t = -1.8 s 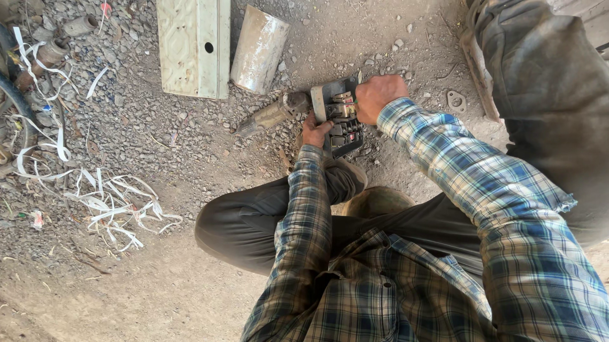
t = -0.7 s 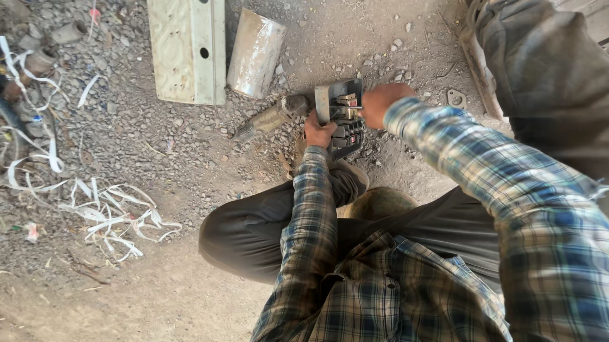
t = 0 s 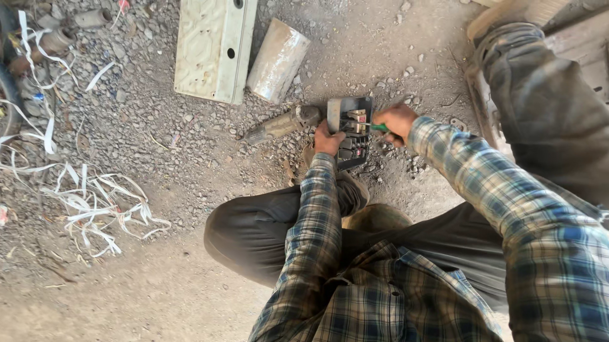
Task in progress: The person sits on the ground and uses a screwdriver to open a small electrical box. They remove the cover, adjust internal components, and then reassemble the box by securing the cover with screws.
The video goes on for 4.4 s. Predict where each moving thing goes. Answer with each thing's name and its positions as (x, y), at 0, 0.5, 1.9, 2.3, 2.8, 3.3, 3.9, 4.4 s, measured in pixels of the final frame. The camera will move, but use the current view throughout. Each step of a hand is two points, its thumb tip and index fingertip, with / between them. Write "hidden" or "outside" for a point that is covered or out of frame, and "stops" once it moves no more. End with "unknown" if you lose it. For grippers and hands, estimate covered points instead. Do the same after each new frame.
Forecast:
small black electrical switch box: (350, 131) (352, 131) (363, 133) (366, 129) (374, 125) (371, 124) (380, 120) (380, 119)
green-handled screwdriver: (378, 126) (367, 121) (366, 114) (356, 111) (359, 102) stops
left hand: (342, 132)/(335, 118) (345, 132)/(338, 118) (358, 123)/(367, 98) (363, 113)/(366, 93) (373, 105)/(374, 90) (371, 98)/(375, 84) (380, 97)/(382, 81) (380, 98)/(384, 81)
right hand: (372, 125)/(381, 134) (387, 127)/(376, 112) (371, 117)/(370, 109) (353, 115)/(351, 102) (354, 106)/(353, 92) (358, 94)/(352, 81) (356, 102)/(353, 88) (359, 99)/(355, 86)

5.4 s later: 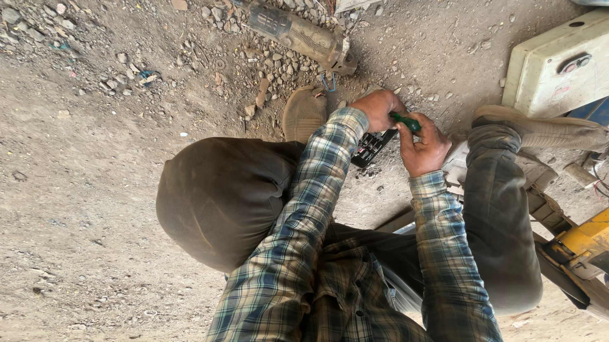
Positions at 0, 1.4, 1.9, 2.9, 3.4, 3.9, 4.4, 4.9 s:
small black electrical switch box: (376, 142) (372, 141) (363, 138) (333, 154) (333, 137) (327, 147) (353, 167) (360, 170)
green-handled screwdriver: (405, 122) (399, 128) (385, 122) (351, 124) (347, 124) (347, 129) (416, 179) (413, 186)
left hand: (396, 129)/(406, 117) (391, 130)/(398, 119) (375, 127)/(380, 117) (340, 131)/(340, 125) (337, 132)/(340, 118) (335, 129)/(332, 118) (380, 148)/(386, 124) (368, 164)/(386, 143)
right hand: (400, 123)/(412, 112) (397, 126)/(403, 115) (395, 115)/(388, 131) (344, 110)/(345, 113) (362, 109)/(351, 117) (355, 115)/(353, 113) (413, 180)/(417, 174) (409, 190)/(420, 187)

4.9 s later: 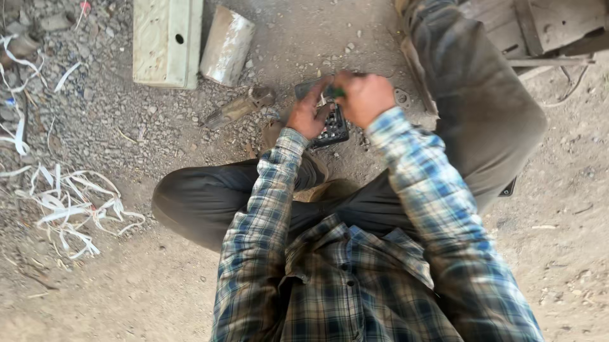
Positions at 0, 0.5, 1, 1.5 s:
small black electrical switch box: (324, 116) (324, 119) (307, 117) (305, 117)
green-handled screwdriver: (334, 92) (324, 72) (430, 54) (417, 59)
left hand: (326, 107)/(321, 82) (316, 86)/(318, 75) (294, 85)/(280, 86) (305, 99)/(288, 106)
right hand: (338, 97)/(341, 87) (317, 80)/(318, 61) (403, 53)/(423, 33) (393, 65)/(412, 41)

